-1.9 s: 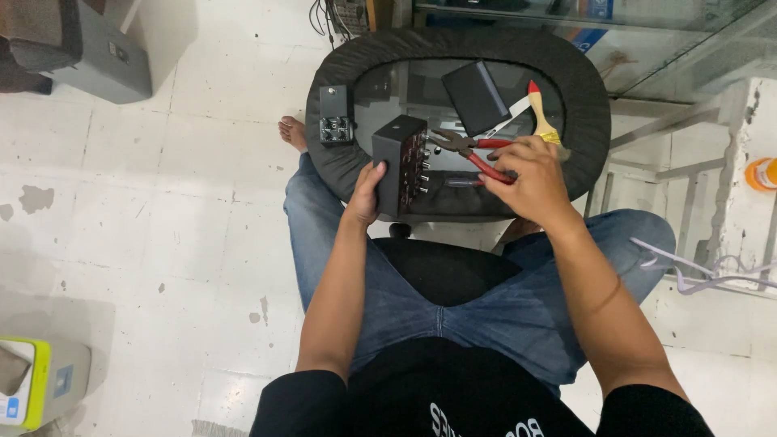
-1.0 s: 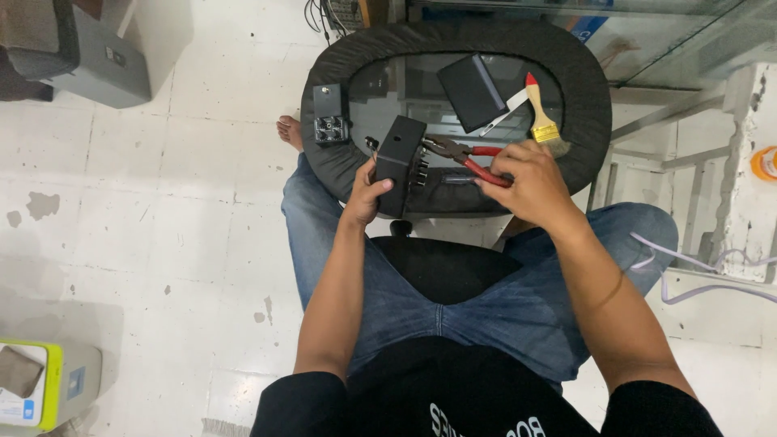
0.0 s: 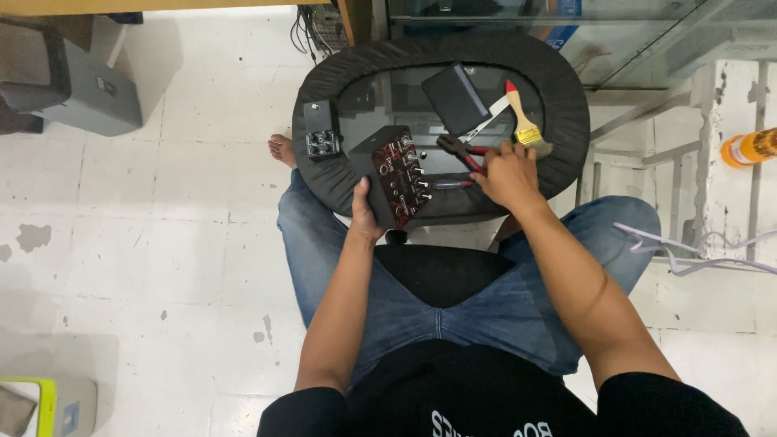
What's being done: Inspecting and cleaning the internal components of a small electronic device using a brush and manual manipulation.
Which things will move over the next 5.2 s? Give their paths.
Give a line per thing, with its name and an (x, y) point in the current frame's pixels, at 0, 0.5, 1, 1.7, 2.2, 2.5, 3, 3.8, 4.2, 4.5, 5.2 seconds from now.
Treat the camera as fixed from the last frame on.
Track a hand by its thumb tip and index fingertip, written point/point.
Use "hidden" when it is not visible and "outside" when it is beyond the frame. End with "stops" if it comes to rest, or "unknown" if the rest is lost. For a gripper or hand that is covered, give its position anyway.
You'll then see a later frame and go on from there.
black box-shaped electronic device: (390, 176) (414, 182) (414, 180) (414, 181) (419, 183) (413, 185) (403, 184) (396, 182) stops
red-handled pliers: (469, 154) (484, 160) stops
left hand: (365, 172)/(396, 168) (402, 185)/(405, 183) (409, 185)/(410, 176) (415, 200)/(402, 155) (423, 210)/(409, 155) (417, 207)/(402, 155) (405, 197)/(395, 158) (398, 184)/(391, 164) stops
right hand: (476, 176)/(490, 164) (439, 170)/(443, 160) (436, 168)/(449, 155) (436, 161)/(438, 152) (443, 163)/(438, 158) (436, 164)/(435, 159) (426, 157)/(428, 147) (417, 149)/(417, 138) (418, 151)/(415, 132) (412, 151)/(412, 135) (412, 146)/(413, 135)

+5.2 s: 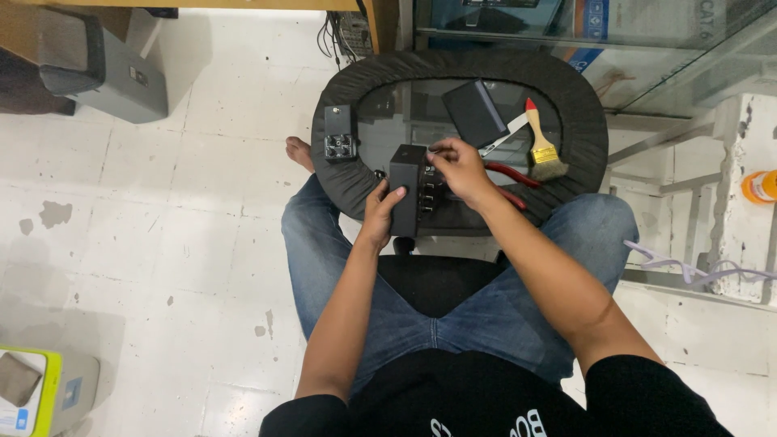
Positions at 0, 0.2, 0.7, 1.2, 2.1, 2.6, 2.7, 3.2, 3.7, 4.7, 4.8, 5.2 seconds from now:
black box-shaped electronic device: (408, 189) (408, 190) (406, 189) (380, 184) (390, 187) stops
left hand: (409, 187)/(404, 171) (408, 187)/(404, 171) (406, 186)/(401, 171) (377, 178)/(376, 170) (381, 185)/(389, 184) stops
right hand: (428, 155)/(431, 145) (427, 161)/(432, 143) (430, 160)/(433, 143) (426, 172)/(424, 149) (411, 164)/(412, 146) (413, 163)/(415, 147) (415, 164)/(415, 150) (412, 165)/(415, 154) (415, 164)/(420, 157) (427, 153)/(428, 147) (429, 151)/(427, 144) (426, 167)/(425, 157)

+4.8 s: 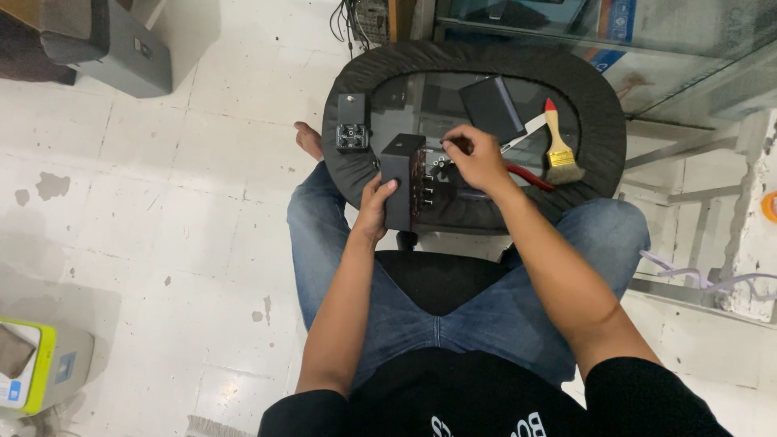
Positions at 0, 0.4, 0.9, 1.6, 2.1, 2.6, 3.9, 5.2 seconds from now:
right hand: (444, 147)/(443, 140) (441, 164)/(441, 153) (428, 169)/(436, 162) (430, 168)/(440, 154) (427, 168)/(440, 150) (432, 168)/(444, 147) (435, 172)/(452, 150) (434, 166)/(441, 152)

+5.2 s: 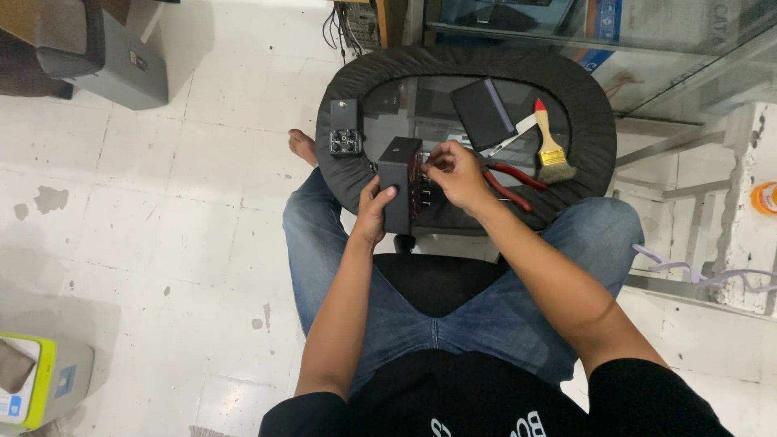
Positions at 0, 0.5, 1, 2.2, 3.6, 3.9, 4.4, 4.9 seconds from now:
black box-shaped electronic device: (401, 185) (401, 185) (400, 184) (399, 184) (371, 174) (371, 176) (386, 182) (388, 183)
left hand: (397, 189)/(396, 169) (397, 188)/(395, 169) (398, 188)/(395, 168) (397, 186)/(395, 168) (362, 171)/(370, 172) (359, 170)/(372, 175) (378, 183)/(387, 176) (381, 186)/(389, 177)
right hand: (424, 168)/(431, 155) (423, 166)/(429, 151) (427, 167)/(430, 153) (422, 167)/(426, 149) (430, 153)/(431, 141) (413, 153)/(416, 150) (409, 168)/(418, 153) (416, 169)/(420, 157)

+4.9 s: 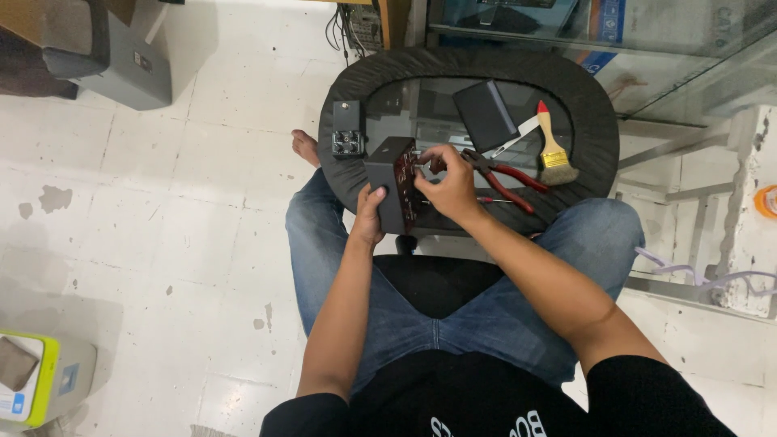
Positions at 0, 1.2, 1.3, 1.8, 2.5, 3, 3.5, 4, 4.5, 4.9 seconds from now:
black box-shaped electronic device: (391, 185) (397, 185) (396, 185) (386, 181) (383, 180) (398, 185) (451, 180) (487, 181) (481, 188) (492, 183)
left hand: (385, 187)/(392, 179) (393, 190)/(397, 176) (392, 189)/(397, 175) (381, 182)/(384, 171) (371, 177)/(386, 171) (392, 187)/(396, 175) (432, 181)/(429, 161) (445, 186)/(439, 189) (482, 187)/(487, 151) (487, 169)/(486, 146)
right hand: (419, 170)/(424, 158) (421, 170)/(424, 161) (419, 171)/(424, 160) (429, 167)/(436, 157) (420, 164)/(421, 156) (423, 168)/(421, 162) (448, 185)/(461, 164) (517, 166)/(484, 158) (518, 169)/(480, 163) (519, 174)/(495, 161)

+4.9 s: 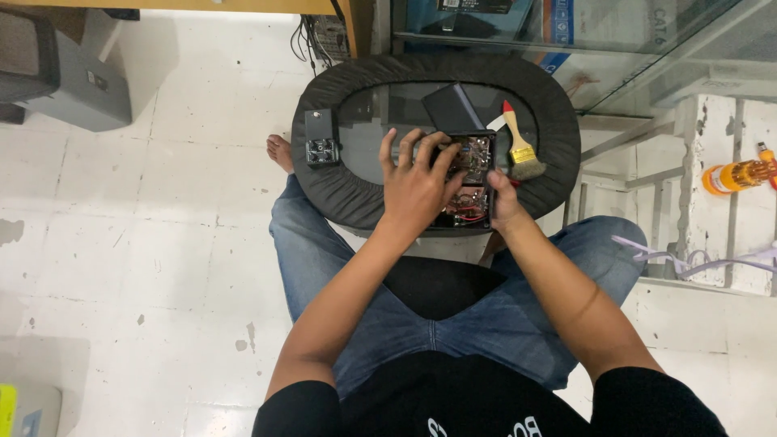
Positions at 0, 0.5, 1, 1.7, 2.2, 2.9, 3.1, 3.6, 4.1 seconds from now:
black box-shaped electronic device: (464, 181) (451, 175) (447, 169) (450, 173) (452, 176) (447, 173) stops
left hand: (458, 167)/(455, 145) (444, 165)/(447, 138) (452, 164)/(440, 148) (444, 170)/(442, 133) (440, 167)/(432, 124) (436, 167)/(430, 121) (434, 168)/(433, 126) (436, 169)/(435, 136) (431, 170)/(429, 133)
right hand: (488, 172)/(465, 161) (465, 171)/(456, 155) (452, 174)/(473, 140) (455, 172)/(470, 143) (451, 175)/(467, 144) stops

